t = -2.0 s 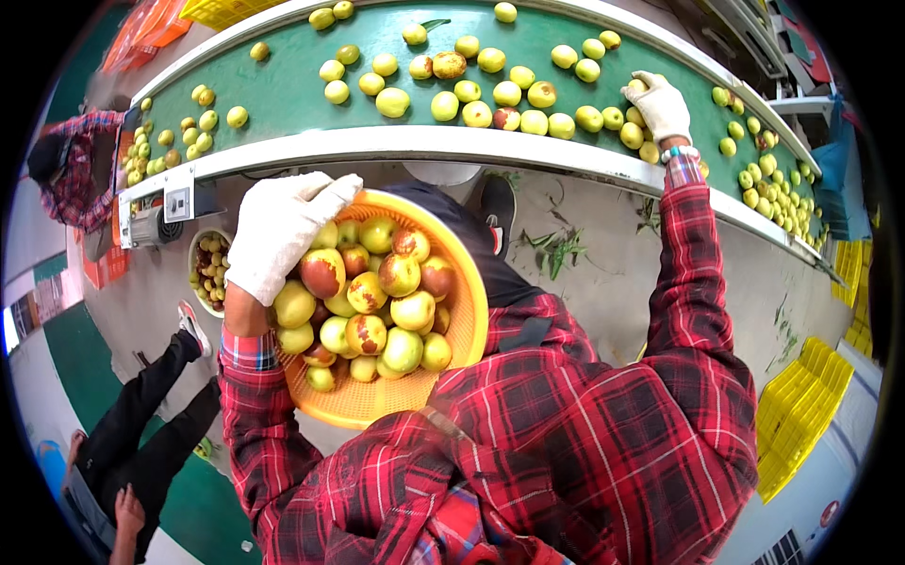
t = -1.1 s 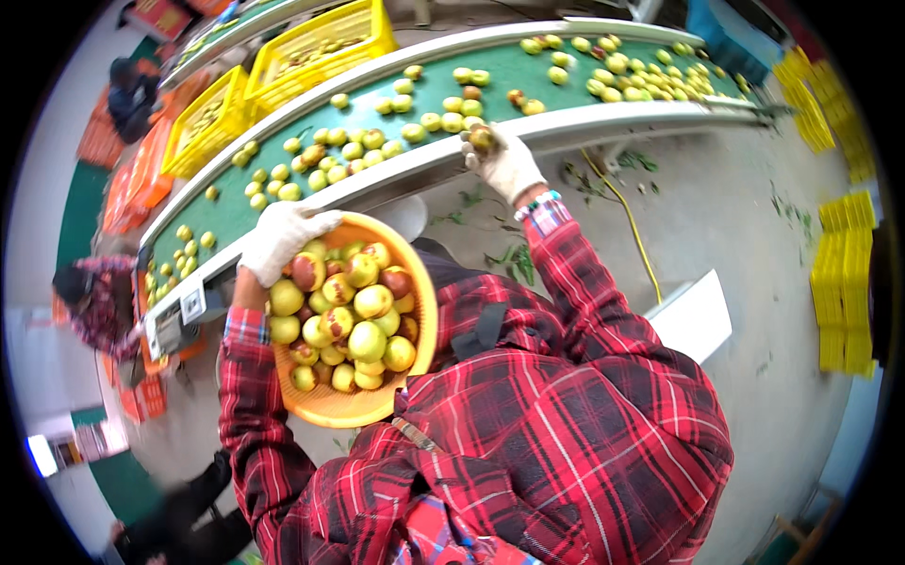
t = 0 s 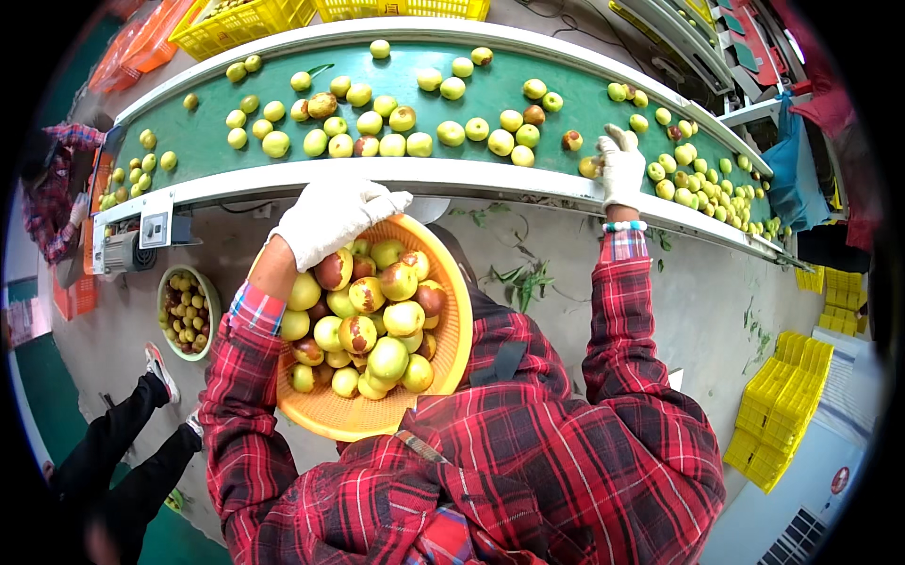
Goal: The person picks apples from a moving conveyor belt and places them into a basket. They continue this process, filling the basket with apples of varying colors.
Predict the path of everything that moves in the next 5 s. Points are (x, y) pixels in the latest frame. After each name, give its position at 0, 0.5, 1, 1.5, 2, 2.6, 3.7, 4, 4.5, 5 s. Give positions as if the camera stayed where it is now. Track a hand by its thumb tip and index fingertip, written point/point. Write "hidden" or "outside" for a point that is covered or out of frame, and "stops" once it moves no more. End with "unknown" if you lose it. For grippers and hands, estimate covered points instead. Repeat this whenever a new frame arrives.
orange plastic basket: (365, 325) (369, 332) (371, 334) (372, 331) (373, 335) (357, 346) (330, 348) (335, 343) (345, 338) (340, 334)
small red and yellow apple: (571, 140) (571, 140) (485, 134) hidden hidden hidden hidden hidden hidden hidden
large red-mottled yellow apple: (322, 105) (322, 105) (322, 105) (322, 105) (335, 106) (451, 174) (379, 340) (348, 338) (340, 334) (338, 329)
small dark red apple: hidden hidden hidden hidden hidden hidden (549, 93) (549, 93) (536, 73) hidden
yellow apple: hidden hidden hidden hidden hidden hidden (542, 96) (542, 96) (542, 96) (505, 89)
left hand: (402, 204)/(388, 213) (416, 205)/(401, 215) (397, 175)/(407, 199) (412, 208)/(417, 207) (413, 207)/(410, 210) (369, 193)/(370, 202) (377, 220)/(374, 224) (372, 221)/(370, 224) (379, 213)/(373, 217) (375, 209)/(372, 213)
right hand: (601, 133)/(601, 126) (549, 125)/(538, 101) (438, 171)/(418, 137) (268, 120)/(258, 116) (301, 120)/(288, 115) (326, 236)/(301, 167) (460, 160)/(452, 148) (589, 130)/(591, 121) (531, 88)/(534, 79) (534, 124)/(520, 102)

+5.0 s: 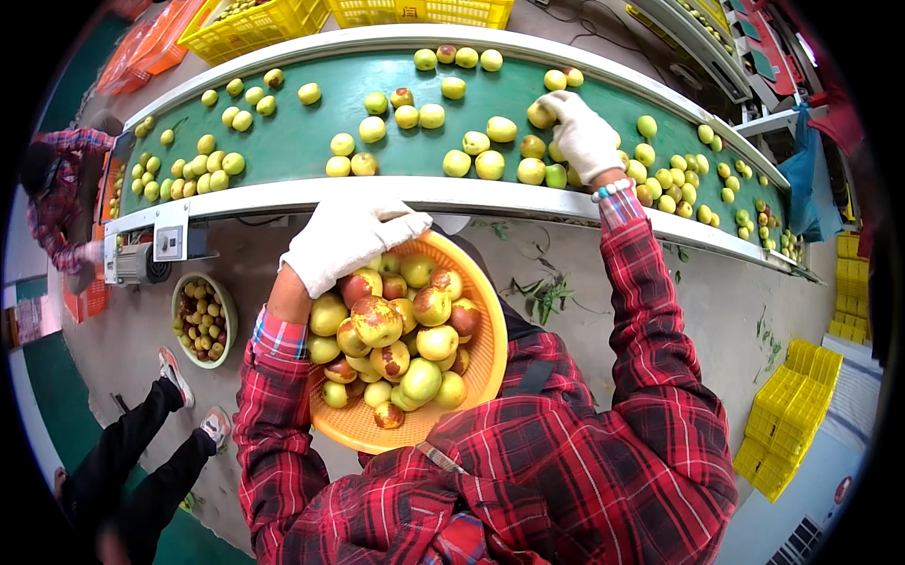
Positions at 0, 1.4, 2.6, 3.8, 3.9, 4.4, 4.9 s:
orange plastic basket: (396, 339) (392, 342) (445, 326) (430, 322) (438, 321) (468, 319) (526, 312)
large red-mottled yellow apple: (376, 321) (372, 295) hidden hidden hidden hidden hidden
left hand: (421, 225)/(414, 225) (371, 233)/(384, 200) (425, 392)/(424, 363) (350, 277)/(333, 254) (360, 277)/(342, 254) (394, 276)/(375, 252) (460, 270)/(435, 244)
right hand: (555, 122)/(541, 100) (501, 190)/(496, 168) (637, 132)/(638, 115) (680, 147)/(685, 139) (682, 153)/(693, 146) (720, 205)/(724, 196) (681, 165)/(675, 163)

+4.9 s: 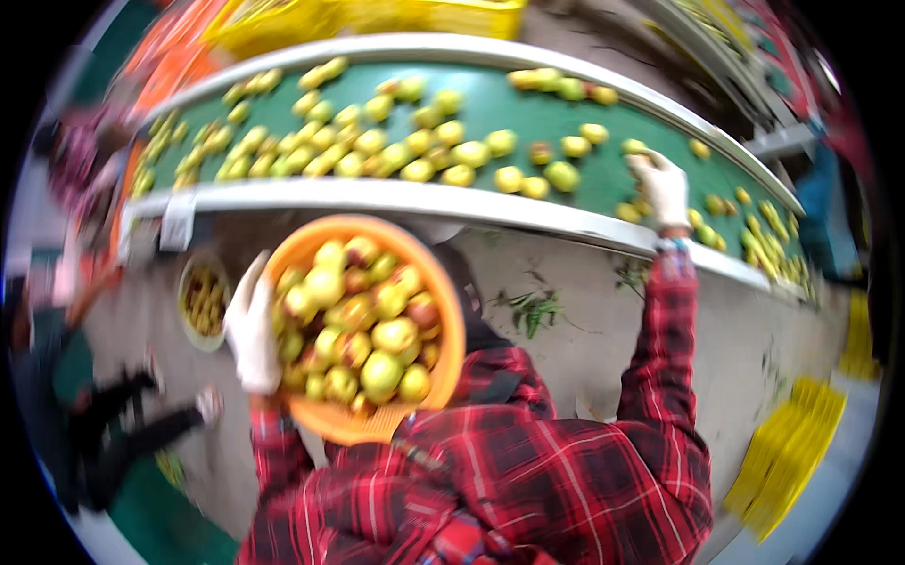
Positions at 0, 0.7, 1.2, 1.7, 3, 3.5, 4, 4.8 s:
orange plastic basket: (362, 329) (370, 317) (376, 319) (403, 322) (400, 320) (400, 320) (404, 321) (410, 322)
large dark red apple: hidden hidden (337, 309) (360, 313) (358, 311) (359, 311) (364, 313) (386, 305)
yellow-green apple: hidden hidden hidden hidden (727, 238) (706, 223) (684, 210) (409, 337)
green apple: hidden hidden (692, 242) hidden hidden hidden (689, 242) (377, 397)
left hand: (263, 275)/(266, 255) (258, 276)/(270, 252) (291, 292)/(274, 262) (326, 282)/(314, 259) (326, 281)/(318, 259) stops
right hand: (632, 157)/(630, 159) (318, 342)/(304, 327) (535, 191)/(538, 177) (655, 212)/(660, 199) (713, 248)/(719, 236) (695, 233)/(700, 224) (703, 207)/(680, 195) (410, 363)/(383, 319)

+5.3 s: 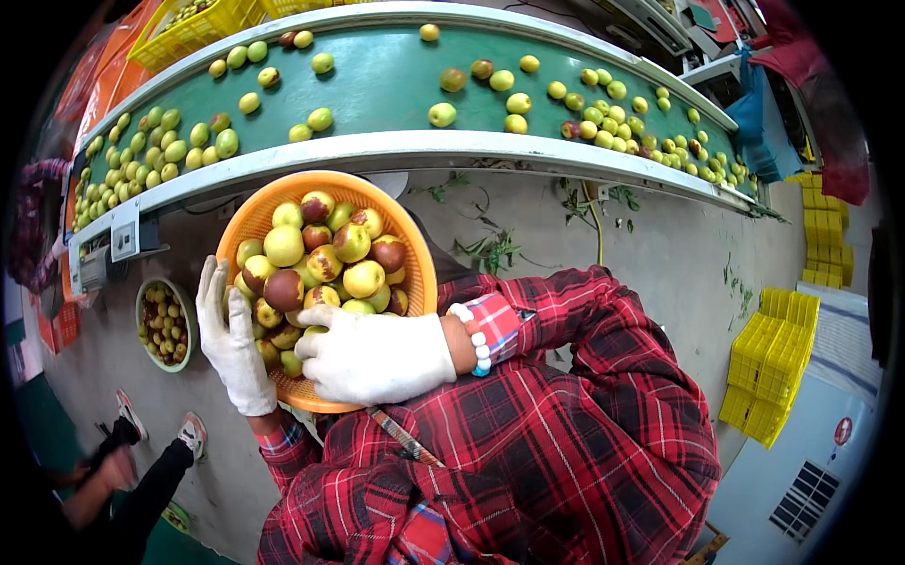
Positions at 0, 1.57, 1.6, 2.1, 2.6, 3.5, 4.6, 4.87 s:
orange plastic basket: (325, 290) (339, 296) (338, 297) (334, 300) (330, 302) (338, 300) (347, 290) (347, 291)
large dark red apple: (283, 290) (293, 301) (292, 302) (289, 304) (286, 306) (300, 304) (319, 307) (319, 307)
red and yellow apple: (571, 130) (571, 130) (571, 130) hidden hidden (552, 108) hidden hidden
left hand: (232, 291)/(221, 263) (238, 281)/(225, 256) (238, 281)/(225, 256) (238, 282)/(225, 259) (237, 283)/(224, 260) (253, 282)/(236, 259) (267, 285)/(247, 265) (265, 283)/(251, 261)
right hand: (340, 385)/(331, 376) (553, 130)/(564, 117) (566, 132)/(576, 120) (581, 140)/(582, 133) (530, 147)/(540, 138) (550, 75)/(529, 72) outside (427, 67)/(422, 62)

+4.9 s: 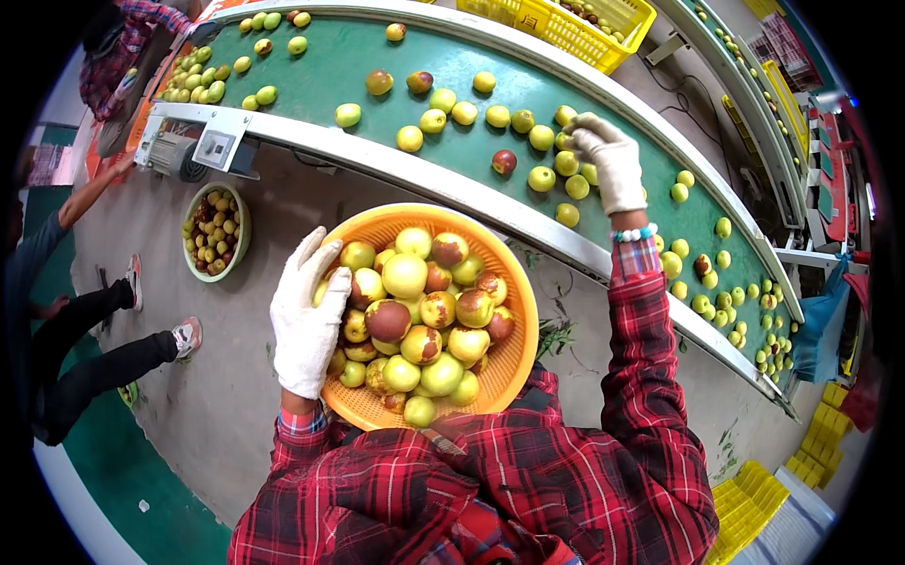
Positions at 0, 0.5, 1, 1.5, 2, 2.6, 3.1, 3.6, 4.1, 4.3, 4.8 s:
orange plastic basket: (421, 318) (419, 320) (425, 322) (421, 320) (414, 326) (395, 328) (407, 326) (418, 331) stops
small red apple: (503, 162) (530, 158) (556, 155) (565, 167) (638, 2) hidden hidden hidden hidden hidden hidden
half red, half yellow apple: (703, 264) (703, 264) (703, 264) (703, 264) (703, 264) (703, 264) (703, 264) (703, 264) (590, 174) (575, 154) (601, 192)
left hand: (343, 274)/(335, 245) (345, 270)/(336, 242) (348, 269)/(341, 241) (352, 270)/(342, 243) (358, 270)/(347, 242) (359, 288)/(344, 259) (352, 288)/(336, 258) (345, 281)/(335, 253) (346, 274)/(339, 246) stops
right hand: (574, 130)/(569, 121) (495, 146)/(488, 128) (578, 157)/(552, 148) (556, 180)/(557, 156) (648, 10)/(636, 9) (324, 85)/(316, 66) (337, 84)/(343, 83) (495, 196)/(492, 192) (580, 186)/(584, 163) (570, 160)/(570, 139) (609, 163)/(593, 163)

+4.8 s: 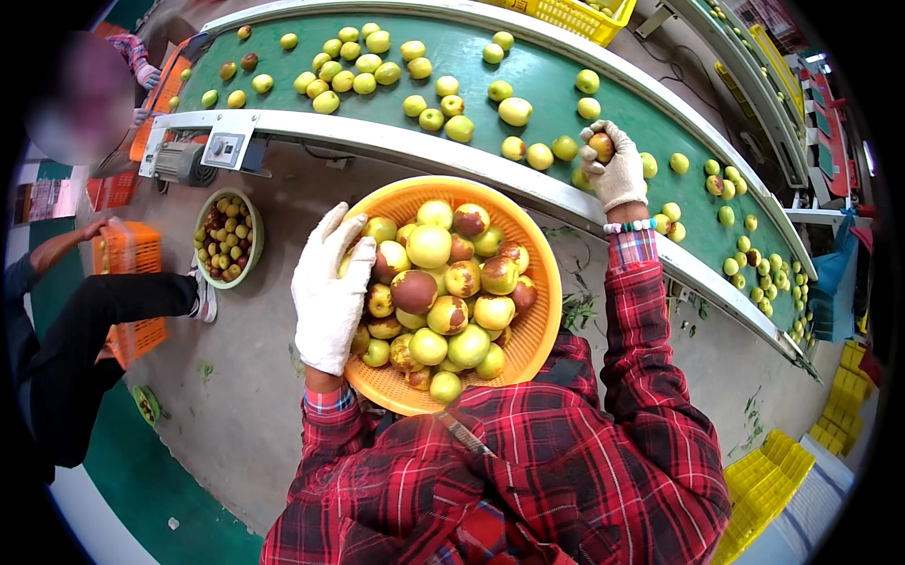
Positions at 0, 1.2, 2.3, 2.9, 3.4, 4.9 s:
orange plastic basket: (447, 295) (448, 300) (460, 307) (470, 311) (470, 344) (498, 354)
large dark red apple: (413, 291) (411, 291) hidden (434, 300) (446, 327) (460, 337)
half red, half yellow apple: (601, 145) (578, 166) hidden hidden hidden hidden
large pale yellow apple: (515, 110) (558, 122) hidden hidden hidden hidden
red-patched apple: (714, 184) (714, 184) (714, 184) (635, 114) hidden hidden
dark red and yellow apple: (752, 257) (752, 257) (752, 257) (752, 257) (752, 257) (597, 446)
left hand: (368, 245)/(359, 221) (362, 243)/(356, 220) (354, 254)/(360, 219) (374, 270)/(388, 236) (405, 310)/(404, 281) (469, 265)/(466, 219)
right hand: (606, 121)/(592, 122) (556, 137)/(552, 108) (410, 321)/(395, 284) (635, 117)/(636, 104) (649, 151)/(654, 138) (568, 410)/(570, 372)

